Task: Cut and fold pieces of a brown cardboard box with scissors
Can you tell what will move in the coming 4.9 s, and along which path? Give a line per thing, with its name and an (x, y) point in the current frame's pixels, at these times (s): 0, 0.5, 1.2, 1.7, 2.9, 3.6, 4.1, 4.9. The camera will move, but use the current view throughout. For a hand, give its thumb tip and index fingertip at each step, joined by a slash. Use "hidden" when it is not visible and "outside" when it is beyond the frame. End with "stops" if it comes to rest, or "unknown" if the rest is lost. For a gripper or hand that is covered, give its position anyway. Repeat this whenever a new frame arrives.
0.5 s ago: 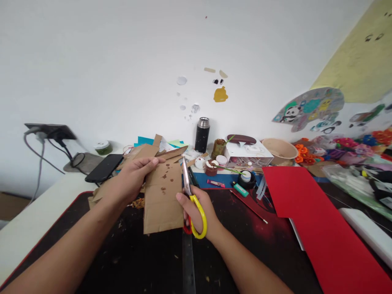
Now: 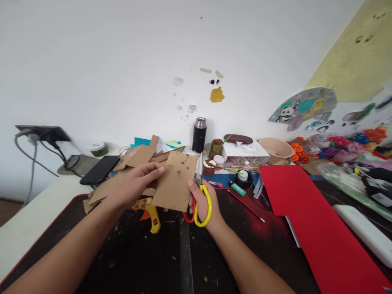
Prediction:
brown cardboard piece with stains and logo: (176, 181) (169, 186) (176, 185) (182, 178) (152, 149) (174, 179) (181, 181) (180, 187)
scissors with yellow and red handles: (200, 191) (196, 194) (203, 188) (206, 186) (208, 225) stops
left hand: (167, 167)/(167, 173) (169, 166)/(160, 180) (169, 172)/(163, 181) (178, 182)/(177, 178) (136, 152)/(136, 152) (163, 170)/(161, 173) (170, 168)/(170, 174) (173, 173)/(176, 176)
right hand: (188, 179)/(189, 188) (184, 182)/(184, 191) (191, 177)/(191, 187) (195, 174)/(195, 186) (204, 233)/(208, 215) (194, 166)/(191, 176) (202, 170)/(196, 180) (200, 175)/(189, 183)

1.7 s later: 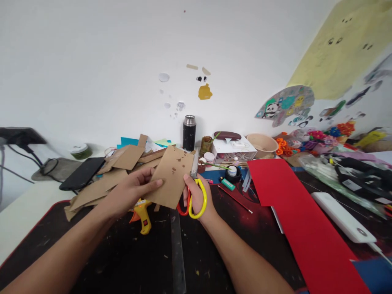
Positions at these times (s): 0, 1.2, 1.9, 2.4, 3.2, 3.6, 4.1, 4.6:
brown cardboard piece with stains and logo: (171, 176) (138, 149) (163, 178) (170, 180) (169, 185) (157, 176) (154, 170) (168, 172)
scissors with yellow and red handles: (194, 183) (199, 220) (196, 221) stops
left hand: (166, 181)/(166, 177) (120, 153)/(120, 153) (150, 169)/(150, 173) (158, 168)/(159, 173) (161, 172)/(165, 175) (153, 163)/(149, 166) (149, 161)/(143, 158) (159, 178)/(157, 163)
right hand: (184, 172)/(185, 184) (195, 229)/(199, 211) (183, 164)/(181, 174) (191, 168)/(186, 178) (189, 172)/(179, 181) (182, 174)/(182, 183) (173, 189)/(178, 167) (177, 181)/(180, 193)

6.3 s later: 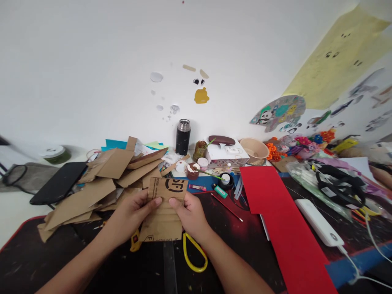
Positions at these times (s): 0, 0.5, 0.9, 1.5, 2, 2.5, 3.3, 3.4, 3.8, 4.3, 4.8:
brown cardboard piece with stains and logo: (164, 211) (163, 217) (161, 215) (163, 210) (163, 209) (170, 197) (163, 182) (163, 182) (163, 184) (165, 180) (162, 183)
left hand: (164, 198)/(164, 201) (162, 197)/(165, 196) (163, 199)/(167, 198) (163, 197)/(160, 203) (164, 200)/(166, 199) (169, 202)/(165, 210) (166, 199)/(158, 203) (167, 201)/(158, 205) (171, 201)/(158, 210) (174, 205)/(163, 210) (173, 202)/(162, 213)
right hand: (169, 200)/(164, 194) (171, 197)/(165, 195) (172, 197)/(166, 194) (169, 199)/(165, 196) (168, 202)/(162, 196) (174, 196)/(169, 193) (169, 199)/(166, 204) (168, 200)/(166, 205) (168, 199)/(166, 204) (170, 197)/(168, 204) (169, 198)/(167, 200)

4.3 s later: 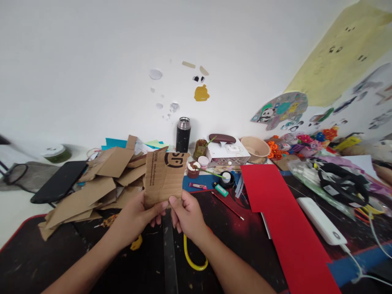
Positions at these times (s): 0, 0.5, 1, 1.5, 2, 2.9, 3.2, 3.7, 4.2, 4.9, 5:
brown cardboard piece with stains and logo: (165, 178) (161, 181) (168, 183) (168, 185) (164, 193) (162, 205) (161, 205) (162, 223) (156, 231) (154, 237) (155, 239)
left hand: (174, 203)/(163, 208) (173, 200)/(162, 211) (169, 197)/(161, 208) (169, 196)/(163, 205) (161, 195)/(164, 193) (163, 196)/(166, 191) (162, 191)/(165, 186) (167, 201)/(169, 194) (162, 194)/(161, 193) (166, 197)/(162, 200) (164, 197)/(160, 201)
right hand: (170, 195)/(168, 202) (169, 196)/(167, 199) (173, 194)/(169, 199) (173, 191)/(170, 194) (170, 197)/(165, 198) (169, 197)/(164, 196) (168, 196)/(163, 195) (174, 194)/(168, 193) (168, 199)/(162, 196) (172, 196)/(169, 202) (171, 198)/(170, 204)

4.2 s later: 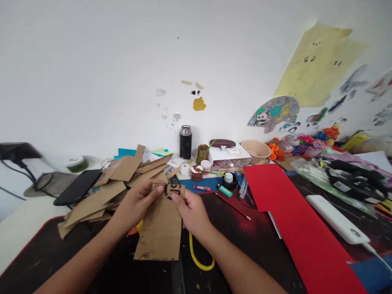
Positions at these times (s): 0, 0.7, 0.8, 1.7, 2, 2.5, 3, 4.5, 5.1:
brown cardboard piece with stains and logo: (162, 223) (161, 228) (162, 229) (169, 192) (167, 189) (159, 209) (160, 210) (169, 194) (166, 193)
left hand: (167, 186)/(166, 189) (170, 189)/(167, 195) (169, 189)/(165, 196) (165, 194)/(166, 191) (153, 186)/(159, 185) (154, 191)/(162, 188) (155, 196)/(163, 190) (149, 174)/(160, 174) (159, 190)/(165, 172)
right hand: (172, 193)/(168, 193) (176, 190)/(174, 199) (175, 192)/(175, 200) (193, 185)/(180, 196) (196, 183)/(175, 185) (161, 220)/(164, 186) (154, 235)/(161, 184) (164, 211)/(167, 181) (161, 213)/(174, 176)

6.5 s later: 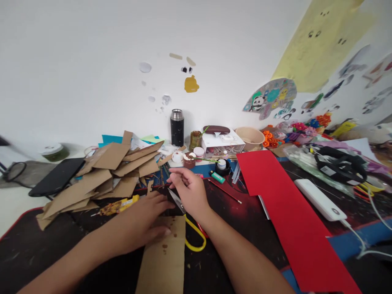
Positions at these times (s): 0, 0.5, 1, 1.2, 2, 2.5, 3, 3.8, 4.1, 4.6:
brown cardboard piece with stains and logo: (162, 257) (164, 258) (148, 226) (132, 160) (155, 168) (157, 174) (156, 180) (150, 175) (153, 175) (156, 172)
left hand: (168, 227)/(177, 211) (173, 232)/(179, 217) (145, 209)/(140, 209) (120, 157)/(117, 156) (143, 168)/(143, 167) (145, 171)/(145, 172) (150, 174)/(151, 177) (146, 170)/(147, 173) (146, 171)/(148, 171) (146, 170)/(145, 169)
right hand: (171, 174)/(168, 171) (165, 180)/(161, 177) (176, 166)/(172, 171) (186, 162)/(177, 168) (183, 164)/(176, 171) (184, 164)/(178, 169) (186, 163)/(178, 166) (185, 163)/(178, 165) (185, 163)/(177, 166) (182, 165)/(173, 169)

